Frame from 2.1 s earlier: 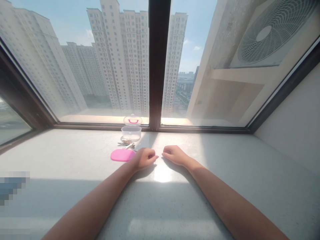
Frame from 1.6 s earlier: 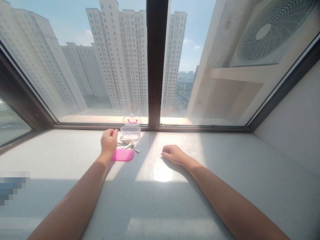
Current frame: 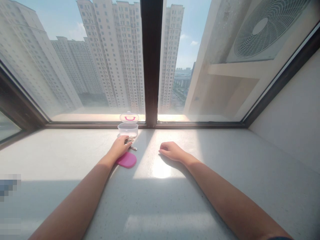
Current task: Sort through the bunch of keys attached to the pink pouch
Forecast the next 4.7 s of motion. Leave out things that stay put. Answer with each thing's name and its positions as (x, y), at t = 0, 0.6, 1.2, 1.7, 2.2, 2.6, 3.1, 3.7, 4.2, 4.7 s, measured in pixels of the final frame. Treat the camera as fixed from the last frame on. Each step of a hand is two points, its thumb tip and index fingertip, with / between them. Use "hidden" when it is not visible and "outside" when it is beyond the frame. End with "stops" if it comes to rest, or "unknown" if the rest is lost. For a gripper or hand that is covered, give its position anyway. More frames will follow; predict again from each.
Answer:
pink oval pouch: (127, 160) (127, 160) (127, 160) (127, 162) (126, 164) (127, 162) (127, 164) (125, 165) (126, 167) (128, 169)
bunch of metal keys and small tools: (130, 143) (132, 142) (133, 144) (134, 143) (135, 145) (135, 145) (135, 146) (136, 148) (136, 149) (136, 151)
left hand: (131, 141)/(129, 136) (134, 142)/(132, 137) (135, 143)/(132, 142) (136, 143)/(137, 141) (136, 142)/(137, 143) (135, 141)/(135, 141) (135, 140)/(135, 138) (139, 142)/(139, 144) stops

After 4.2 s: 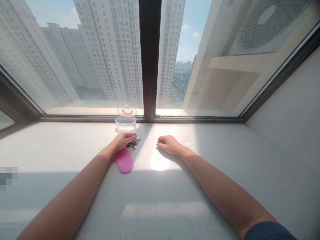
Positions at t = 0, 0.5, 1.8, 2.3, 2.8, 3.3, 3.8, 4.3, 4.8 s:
pink oval pouch: (124, 160) (125, 162) (131, 169) (133, 172) (133, 174) (133, 176) (141, 174) (150, 163) (148, 161)
bunch of metal keys and small tools: (134, 143) (134, 144) (141, 151) (144, 153) (146, 155) (146, 154) (148, 156) (152, 152) (150, 148)
left hand: (137, 137)/(138, 138) (138, 137)/(139, 137) (148, 143)/(150, 143) (149, 144)/(151, 142) (152, 147)/(156, 147) (139, 169)/(153, 144) (140, 178)/(154, 149) (153, 164)/(157, 149) (149, 148)/(148, 138)

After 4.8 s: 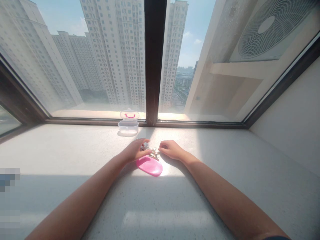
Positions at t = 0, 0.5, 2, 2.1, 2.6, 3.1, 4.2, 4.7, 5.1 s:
clear plastic box with pink-handled lid: (129, 126) (129, 126) (149, 130) stops
left hand: (151, 152)/(150, 142) (138, 135)/(139, 137) (146, 143)/(145, 131) (145, 143)/(145, 132) (144, 143)/(145, 133) (149, 151)/(151, 150) (143, 145)/(145, 146) (143, 145)/(144, 149) (153, 150)/(153, 151)
right hand: (160, 149)/(161, 151) (160, 149)/(161, 151) (160, 149)/(161, 151) (160, 149)/(161, 151) (160, 149)/(161, 151) (156, 155)/(154, 153) (159, 151)/(160, 149) (159, 144)/(164, 144) (159, 147)/(159, 145)

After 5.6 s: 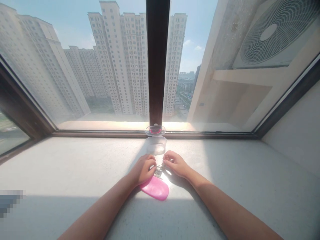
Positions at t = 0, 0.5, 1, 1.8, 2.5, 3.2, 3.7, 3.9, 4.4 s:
left hand: (155, 167)/(157, 170) (152, 162)/(154, 163) (150, 160)/(150, 160) (154, 160)/(157, 158) (149, 154)/(153, 151) (154, 155)/(152, 155) (154, 157)/(153, 158) (154, 159)/(154, 159) (156, 162)/(156, 160)
right hand: (164, 161)/(164, 163) (164, 161)/(163, 159) (165, 164)/(164, 162) (160, 166)/(159, 162) (161, 165)/(160, 163) (161, 162)/(160, 164) (161, 159)/(161, 161) (161, 160)/(162, 163) (161, 165)/(160, 165)

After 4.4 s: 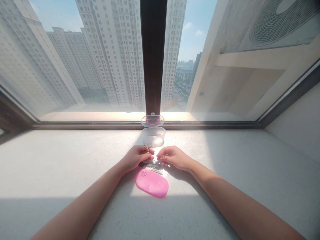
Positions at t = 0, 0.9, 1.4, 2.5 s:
small metal tool with looped handles: (162, 158) (161, 159) (158, 152) (161, 153)

